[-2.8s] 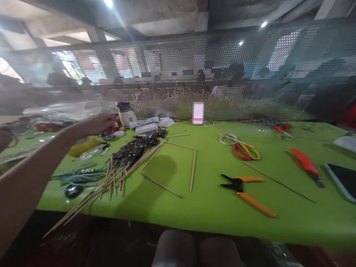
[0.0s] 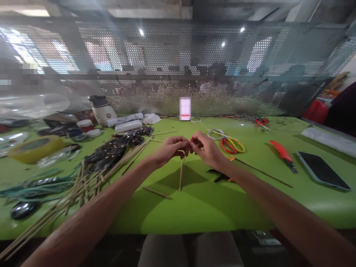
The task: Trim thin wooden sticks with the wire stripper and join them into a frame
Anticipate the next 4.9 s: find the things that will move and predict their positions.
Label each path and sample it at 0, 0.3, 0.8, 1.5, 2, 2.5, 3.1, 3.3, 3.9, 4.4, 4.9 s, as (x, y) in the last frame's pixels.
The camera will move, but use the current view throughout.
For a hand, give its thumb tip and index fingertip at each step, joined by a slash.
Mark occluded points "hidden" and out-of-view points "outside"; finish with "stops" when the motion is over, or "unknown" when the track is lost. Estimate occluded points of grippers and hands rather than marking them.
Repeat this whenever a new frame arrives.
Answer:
jointed wooden stick frame: (181, 174) (181, 174) (181, 174) (181, 174) (181, 174) (181, 174) (184, 150) (185, 147) (173, 156) (165, 161) (167, 160)
left hand: (190, 144)/(190, 148) (191, 146)/(190, 148) (190, 146)/(189, 147) (191, 150)/(191, 150) (191, 150)/(191, 150) (185, 154)/(188, 156) (190, 175)/(192, 173) (196, 167)/(200, 168) (203, 164)/(208, 166) (203, 166)/(205, 172) (204, 166)/(205, 172)
right hand: (190, 144)/(192, 145) (190, 146)/(192, 146) (189, 147)/(192, 145) (190, 151)/(193, 148) (191, 151)/(194, 149) (193, 150)/(196, 148) (211, 152)/(213, 152) (214, 155)/(215, 154) (219, 166)/(220, 166) (216, 168)/(215, 168) (217, 168)/(218, 168)

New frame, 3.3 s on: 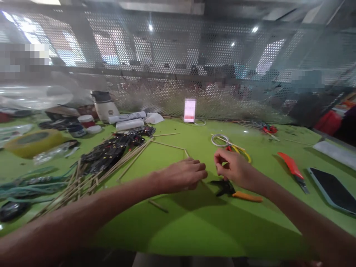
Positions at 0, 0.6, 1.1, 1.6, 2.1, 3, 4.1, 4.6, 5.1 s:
jointed wooden stick frame: (187, 154) (175, 165) (165, 170) (169, 169) (167, 169) stops
left hand: (197, 177)/(202, 179) (205, 176)/(210, 180) (205, 179)/(207, 186) (206, 179)/(207, 186) (206, 179)/(208, 186) (207, 178)/(212, 182) (210, 178)/(214, 181) (209, 179)/(213, 181) (208, 180)/(212, 183)
right hand: (218, 167)/(219, 166) (224, 182)/(224, 182) (220, 183)/(219, 183) (221, 183)/(222, 184) (220, 183)/(221, 184) (218, 181)/(217, 180) (220, 178)/(219, 180) (221, 182)/(220, 183) (220, 183)/(217, 182)

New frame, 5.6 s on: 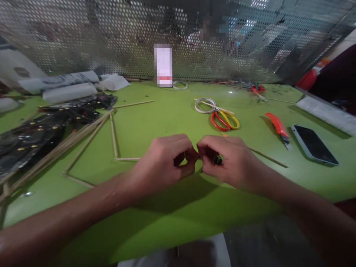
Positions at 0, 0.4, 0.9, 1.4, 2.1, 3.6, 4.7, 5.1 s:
orange-handled wire stripper: (218, 159) (218, 159) (218, 159) (218, 159) (218, 159) (218, 159) (222, 141) (234, 158)
jointed wooden stick frame: (117, 159) (118, 160) (119, 159) (124, 157) (126, 158) (111, 157) (115, 154) (111, 154)
single thin wooden stick: (261, 154) (261, 154) (261, 154) (261, 154) (261, 154) (261, 154) (250, 180) (237, 158)
left hand: (189, 159)/(190, 163) (190, 157)/(193, 162) (190, 158)/(194, 162) (194, 157)/(199, 162) (192, 155)/(199, 159) (188, 150)/(192, 153) (187, 153)/(188, 157) (186, 150)/(188, 154)
right hand: (204, 159)/(204, 159) (206, 158)/(203, 158) (206, 158)/(204, 157) (207, 159)/(206, 157) (205, 156)/(206, 154) (207, 156)/(198, 147) (215, 148)/(217, 128) (232, 162)/(226, 142)

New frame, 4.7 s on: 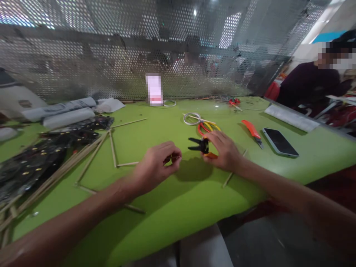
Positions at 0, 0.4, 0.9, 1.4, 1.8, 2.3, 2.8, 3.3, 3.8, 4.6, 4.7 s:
orange-handled wire stripper: (205, 146) (215, 158) (206, 164) (205, 164) (216, 171) (213, 178) (211, 177) stops
jointed wooden stick frame: (116, 165) (114, 165) (119, 165) (118, 165) (115, 165) (121, 165) (124, 165) stops
single thin wooden stick: (231, 175) (219, 159) (209, 144) stops
left hand: (177, 159)/(178, 162) (176, 156)/(178, 159) (180, 160)/(181, 162) (179, 160)/(181, 163) (182, 168)/(183, 170) (181, 172)/(184, 174) stops
right hand: (200, 153)/(200, 136) (214, 162)/(208, 146) (199, 174)/(206, 157) (199, 175)/(205, 160) (210, 183)/(215, 165) (208, 189)/(215, 174) (204, 188)/(215, 175) stops

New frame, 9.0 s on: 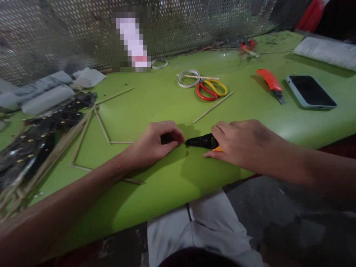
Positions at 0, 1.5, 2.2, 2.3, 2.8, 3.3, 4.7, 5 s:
jointed wooden stick frame: (110, 142) (108, 143) (111, 143) (110, 143) (110, 143) (106, 144) (113, 136) (113, 137)
left hand: (178, 143)/(183, 144) (180, 142)/(183, 143) (180, 142)/(182, 143) (179, 142)/(182, 143) (180, 142)/(182, 143) (177, 143)/(184, 139) (170, 137)/(181, 136) (170, 138)/(182, 137)
right hand: (207, 151)/(221, 139) (205, 151)/(218, 137) (203, 154)/(214, 137) (202, 153)/(215, 137) (202, 152)/(213, 137) (205, 151)/(213, 133) (215, 140)/(212, 136) (217, 140)/(212, 136)

